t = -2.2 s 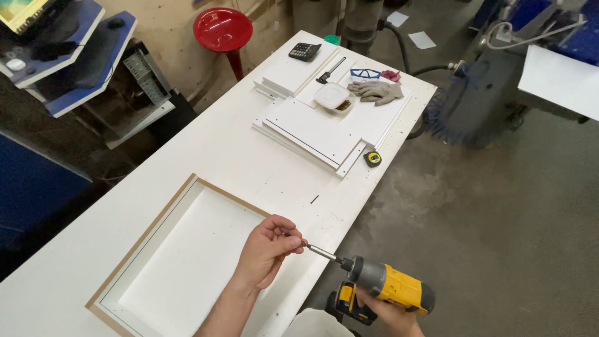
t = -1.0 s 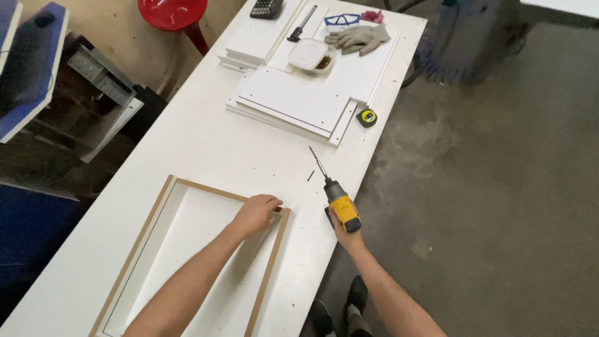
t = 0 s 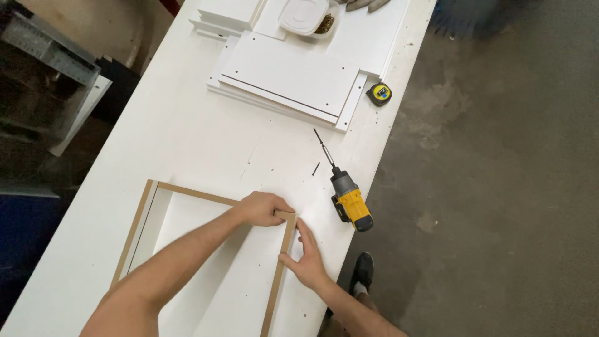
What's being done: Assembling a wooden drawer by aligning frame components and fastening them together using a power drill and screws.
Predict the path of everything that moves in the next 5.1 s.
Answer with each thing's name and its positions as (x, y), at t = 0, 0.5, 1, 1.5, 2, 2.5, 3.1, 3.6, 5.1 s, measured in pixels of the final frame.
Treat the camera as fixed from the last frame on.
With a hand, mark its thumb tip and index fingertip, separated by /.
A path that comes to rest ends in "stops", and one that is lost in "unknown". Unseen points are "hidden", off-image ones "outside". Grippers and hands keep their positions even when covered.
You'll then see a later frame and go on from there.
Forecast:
yellow and black cordless impact driver: (351, 202) (351, 202) (351, 202) (351, 202) (351, 202) (351, 202) (350, 208) (377, 247) (359, 246)
black screw: (317, 136) (317, 136) (317, 136) (317, 136) (317, 136) (317, 136) (308, 144) (309, 225) (299, 223)
silver screwdriver bit holder: (328, 154) (328, 154) (328, 154) (328, 154) (328, 154) (328, 154) (321, 161) (334, 227) (318, 223)
left hand: (280, 218)/(293, 217) (277, 218)/(292, 219) (288, 231)/(293, 216) (289, 238)/(284, 220) (290, 240)/(289, 218) (289, 241)/(285, 219) (286, 240)/(284, 223) (285, 242)/(281, 225) (287, 243)/(280, 226)
right hand: (281, 253)/(298, 218) (280, 257)/(299, 220) (280, 256)/(298, 220) (296, 240)/(299, 216) (293, 235)/(292, 211) (304, 236)/(309, 222) (338, 218)/(344, 208) (360, 256)/(363, 257) (342, 254)/(339, 259)

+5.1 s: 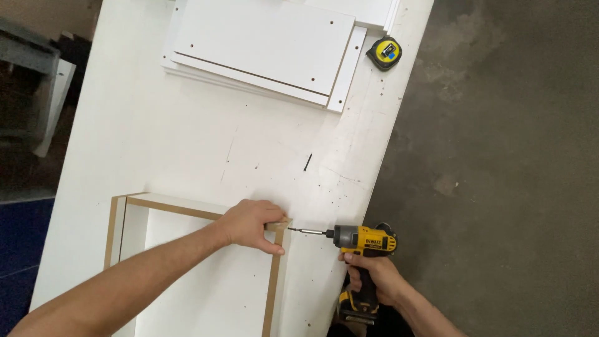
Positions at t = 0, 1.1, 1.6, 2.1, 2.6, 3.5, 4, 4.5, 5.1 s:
yellow and black cordless impact driver: (365, 251) (362, 255) (359, 254) (358, 255) (357, 263) (423, 290) (429, 288) (425, 294) (427, 286)
black screw: (293, 229) (289, 228) (288, 224) (286, 223) (285, 221) (315, 259) stops
black screw: (308, 162) (308, 162) (308, 162) (308, 162) (308, 162) (317, 161) (339, 240) (341, 247) (342, 250)
silver screwdriver bit holder: (313, 232) (309, 234) (307, 233) (307, 234) (304, 234) (372, 247) (357, 247) stops
left hand: (281, 253)/(272, 231) (271, 227)/(274, 228) (268, 228)/(271, 227) (272, 227)/(273, 227) (266, 229)/(270, 225) (311, 166)/(307, 170) (339, 241)/(337, 240) (347, 245)/(341, 249) (345, 248)/(342, 246)
right hand: (346, 257)/(343, 261) (341, 260)/(344, 268) (340, 260)/(337, 265) (337, 261)/(345, 271) (335, 264)/(329, 266) (401, 289)/(413, 307) (400, 292)/(407, 307) (405, 299)/(411, 291) (401, 291)/(410, 306)

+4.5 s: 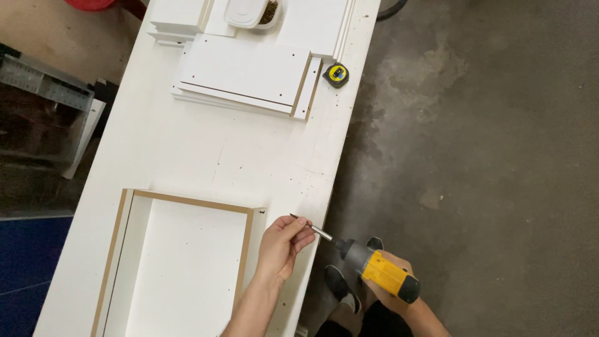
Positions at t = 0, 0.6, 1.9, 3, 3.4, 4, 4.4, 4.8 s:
yellow and black cordless impact driver: (379, 270) (383, 264) (349, 245) (331, 237) (361, 259) (356, 255) (354, 255) (351, 251)
black screw: (296, 217) (297, 219) (284, 219) (272, 216) (300, 232) (299, 227) stops
silver screwdriver bit holder: (321, 232) (324, 232) (303, 223) (288, 219) (317, 237) (314, 232) stops
left hand: (304, 219)/(299, 223) (302, 221)/(300, 220) (234, 218)/(242, 204) (250, 217)/(260, 216) (276, 230)/(282, 229) (271, 224)/(282, 224) stops
right hand: (361, 273)/(365, 265) (359, 267)/(366, 280) (332, 245)/(329, 248) (313, 239)/(313, 245) (345, 260)/(339, 263) (339, 258)/(338, 262) (336, 257)/(339, 263) (334, 256)/(332, 260)

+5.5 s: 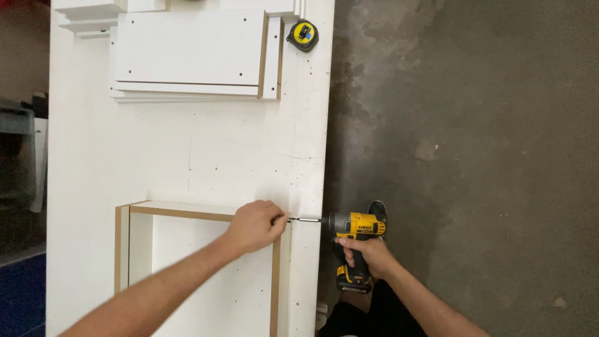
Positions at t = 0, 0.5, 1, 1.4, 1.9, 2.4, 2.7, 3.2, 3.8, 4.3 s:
left hand: (281, 217)/(277, 225) (278, 212)/(280, 225) (279, 212)/(282, 225) (281, 211)/(282, 222) (269, 226)/(281, 215) (271, 222)/(274, 218) (268, 225)/(274, 220) (270, 221)/(276, 213) (273, 219)/(277, 214) (267, 225)/(271, 220)
right hand: (339, 241)/(344, 250) (340, 243)/(352, 254) (336, 242)/(350, 255) (333, 239)/(347, 254) (334, 235)/(346, 246) (331, 236)/(345, 247) stops

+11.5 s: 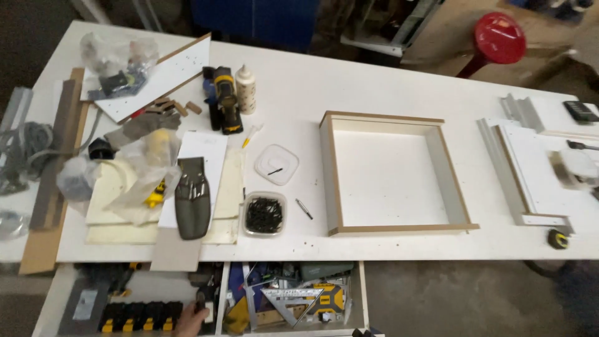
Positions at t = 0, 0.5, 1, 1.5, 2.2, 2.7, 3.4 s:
yellow and black cordless impact driver: hidden (449, 316) (514, 236) (509, 217) (530, 215) stops
small black bit case: (204, 307) (261, 280) (325, 249) (391, 227) (426, 190) (391, 186) (379, 180)

